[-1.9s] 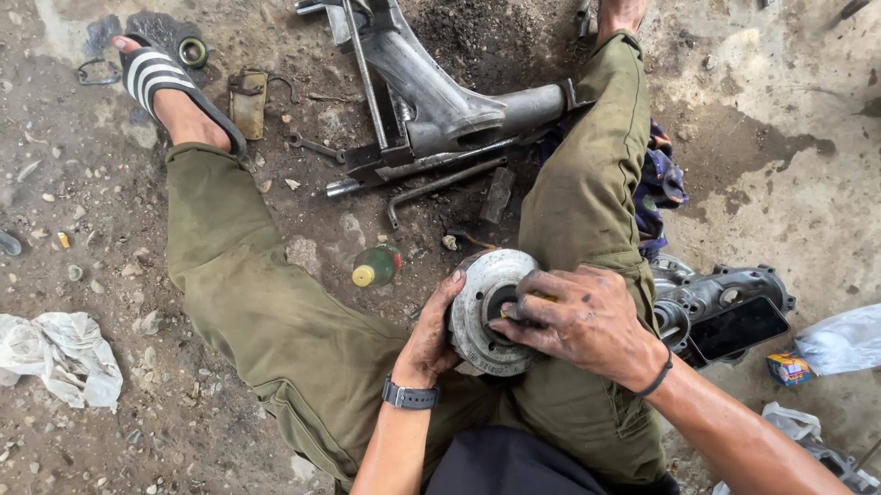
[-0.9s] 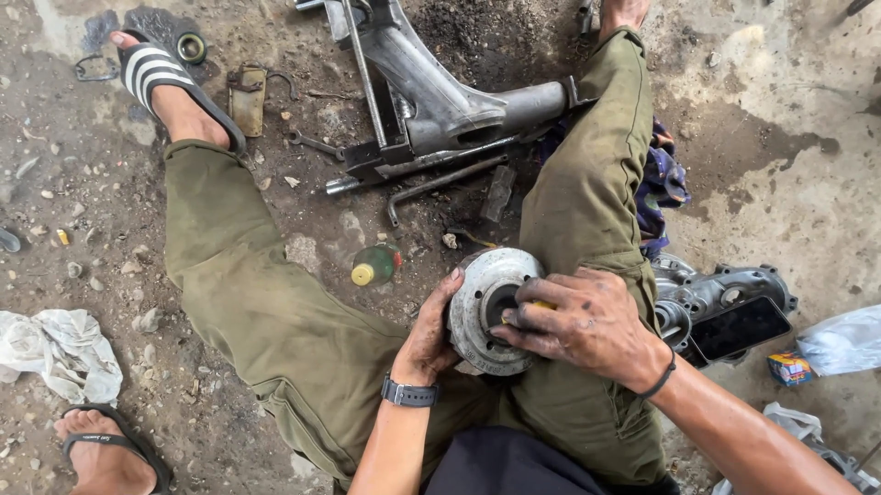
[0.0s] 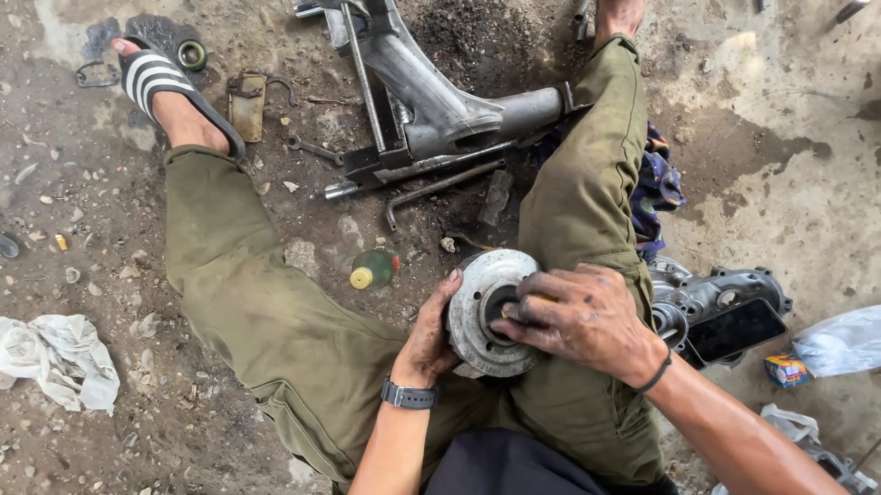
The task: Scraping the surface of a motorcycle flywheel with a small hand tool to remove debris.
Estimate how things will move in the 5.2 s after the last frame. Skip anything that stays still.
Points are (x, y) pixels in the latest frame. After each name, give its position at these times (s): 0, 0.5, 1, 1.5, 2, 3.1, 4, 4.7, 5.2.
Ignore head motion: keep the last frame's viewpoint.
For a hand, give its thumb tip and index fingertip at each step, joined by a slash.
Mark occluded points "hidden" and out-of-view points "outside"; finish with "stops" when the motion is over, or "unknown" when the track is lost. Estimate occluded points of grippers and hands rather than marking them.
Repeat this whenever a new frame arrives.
small yellow scraper tool: (531, 307) (528, 293) (535, 287) (578, 273) (632, 252) (554, 294) (540, 290) (529, 290) (526, 298)
left hand: (461, 263)/(490, 272) (463, 274)/(481, 264) (453, 279)/(480, 271) (442, 319)/(459, 252) (435, 308)/(464, 286) (459, 335)/(452, 269) (441, 315)/(487, 284) stops
right hand: (501, 324)/(522, 319) (501, 294)/(520, 293) (511, 285)/(532, 284) (551, 275)/(553, 252) (634, 272)/(636, 258) (533, 293)/(540, 279) (512, 282)/(536, 282) (508, 286)/(533, 285) (506, 296)/(532, 296)

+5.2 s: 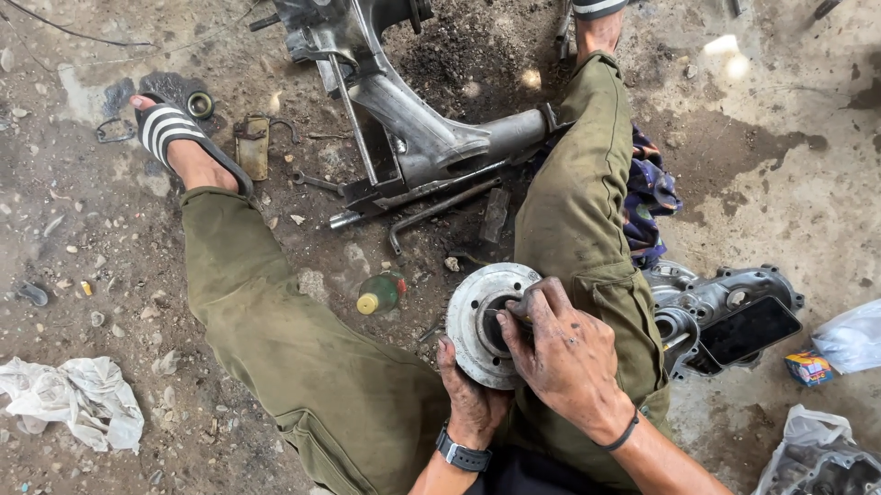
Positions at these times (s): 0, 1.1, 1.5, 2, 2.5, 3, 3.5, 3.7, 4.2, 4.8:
small yellow scraper tool: (523, 315) (529, 323) (535, 326) (538, 334) (532, 355) (528, 359) (526, 360) (525, 360) (525, 356) (527, 346)
left hand: (441, 339)/(489, 307) (455, 340)/(471, 303) (459, 346)/(457, 296) (462, 349)/(451, 301) (464, 345)/(461, 300) (497, 357)/(466, 289) (495, 358)/(469, 295) (495, 359)/(469, 297) (492, 356)/(467, 297) (488, 353)/(462, 298)
right hand: (504, 314)/(529, 312) (501, 321)/(529, 320) (507, 323)/(528, 316) (510, 336)/(526, 323) (520, 364)/(524, 344) (507, 360)/(520, 349) (506, 362)/(516, 347) (507, 363)/(519, 349) (505, 357)/(517, 344) (506, 346)/(523, 336)

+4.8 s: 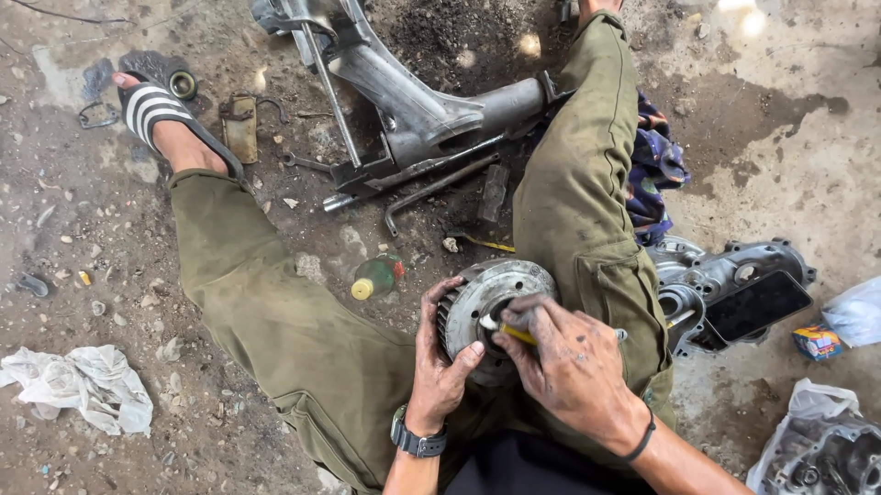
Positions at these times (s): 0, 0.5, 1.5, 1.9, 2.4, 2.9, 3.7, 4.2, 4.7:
small yellow scraper tool: (520, 334) (523, 329) (526, 309) (517, 318) (518, 319) (524, 312) (523, 318) (524, 320) (528, 313)
left hand: (479, 342)/(453, 285) (480, 344)/(453, 285) (450, 320)/(451, 280) stops
right hand: (498, 334)/(516, 324) (500, 328)/(523, 321) (496, 312)/(518, 300) (489, 321)/(515, 316) (491, 319)/(515, 315) (498, 311)/(527, 308) (498, 318)/(518, 310) (496, 317)/(527, 316) (501, 315)/(520, 305)

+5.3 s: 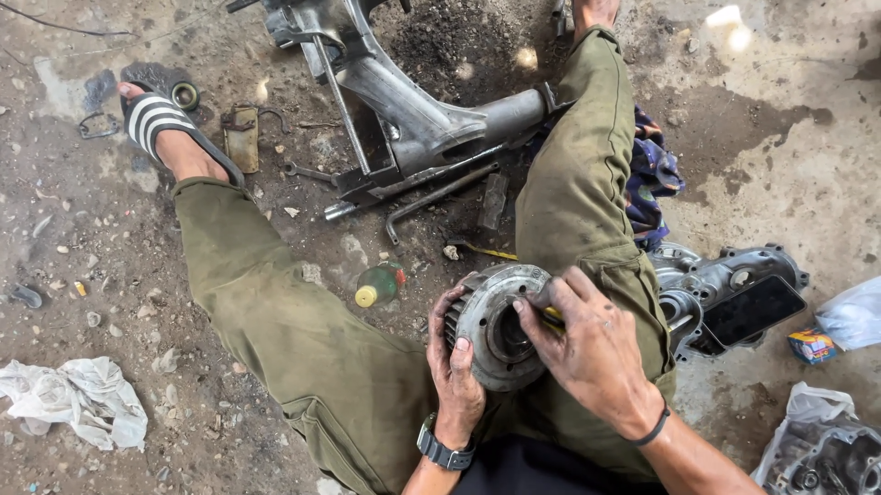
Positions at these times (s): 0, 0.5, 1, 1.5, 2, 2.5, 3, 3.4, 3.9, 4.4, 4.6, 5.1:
small yellow scraper tool: (551, 315) (534, 329) (531, 328) (532, 326) (537, 317) (536, 321) (536, 318) (536, 319) (529, 327) (532, 321) stops
left hand: (463, 337)/(462, 290) (460, 334)/(458, 289) (460, 330)/(457, 284) (461, 331)/(458, 286) (461, 331)/(460, 286) (461, 331)/(458, 286) (460, 333)/(458, 288) (460, 331)/(459, 287) (460, 329)/(460, 285) (460, 326)/(463, 283) stops
right hand: (520, 306)/(542, 308) (507, 329)/(527, 324) (505, 328)/(525, 323) (505, 327)/(525, 322) (512, 317)/(533, 311) (510, 320)/(539, 321) (508, 316)/(540, 316) (507, 319)/(530, 315) (502, 331)/(522, 327) (506, 322)/(530, 318) (504, 322)/(524, 318) (506, 320)/(526, 311)

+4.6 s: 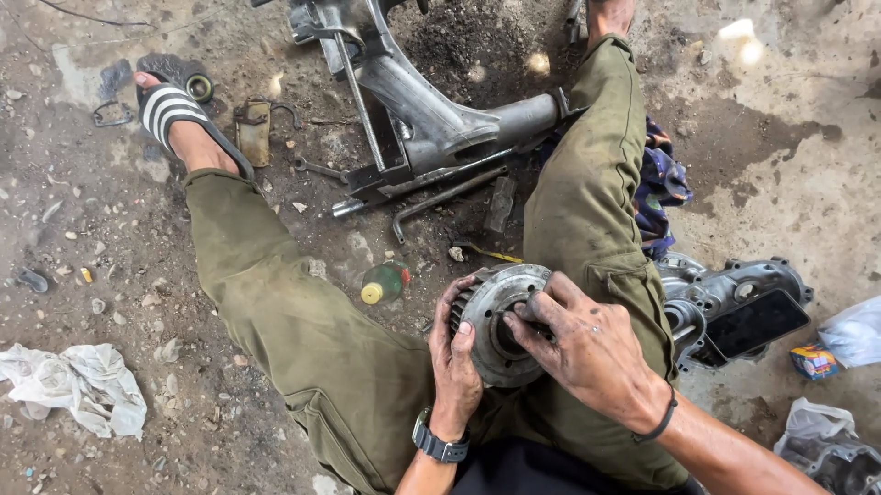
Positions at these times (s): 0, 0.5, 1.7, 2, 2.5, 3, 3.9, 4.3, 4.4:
small yellow scraper tool: (537, 325) (537, 318) (535, 318) (534, 322) (530, 324) (527, 324) (544, 291) stops
left hand: (467, 322)/(471, 281) (466, 318)/(472, 277) (464, 305)/(477, 270) (464, 306)/(477, 270) (463, 302)/(476, 267) (463, 299)/(476, 264) (453, 285)/(480, 258) stops
right hand: (510, 323)/(530, 320) (512, 321)/(532, 313) (509, 322)/(528, 315) (507, 326)/(528, 318) (503, 331)/(526, 325) (498, 331)/(522, 323) (511, 299)/(525, 284) (514, 295)/(541, 295) (514, 294)/(542, 295)

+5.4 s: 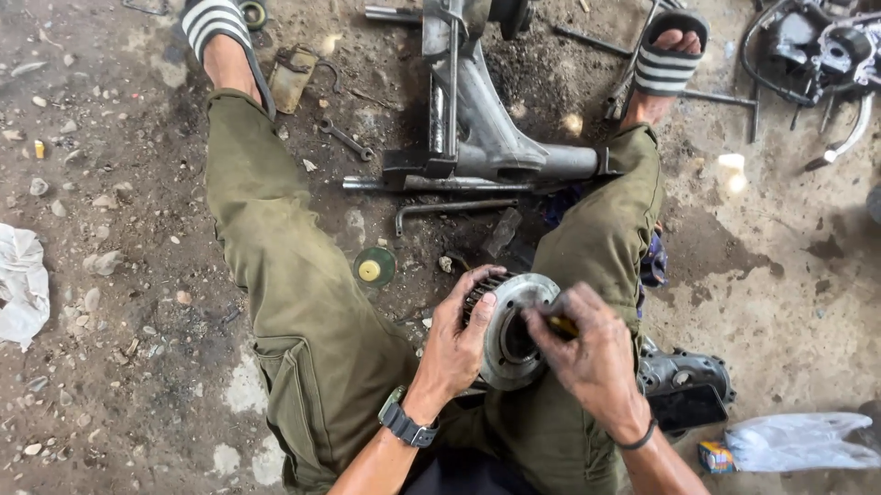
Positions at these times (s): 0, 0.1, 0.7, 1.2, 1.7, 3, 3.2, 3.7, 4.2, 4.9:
round metal flywheel: (516, 330) (519, 329) (522, 329) (522, 330) (525, 329) (527, 326) (527, 327) (530, 326) stops
left hand: (488, 295)/(506, 271) (491, 294)/(508, 270) (495, 294)/(510, 270) (496, 293)/(511, 271) (500, 295)/(512, 269) (501, 285)/(516, 267) (500, 285)/(516, 267) (502, 287)/(518, 268) (502, 287)/(517, 269) (508, 276)/(528, 261)

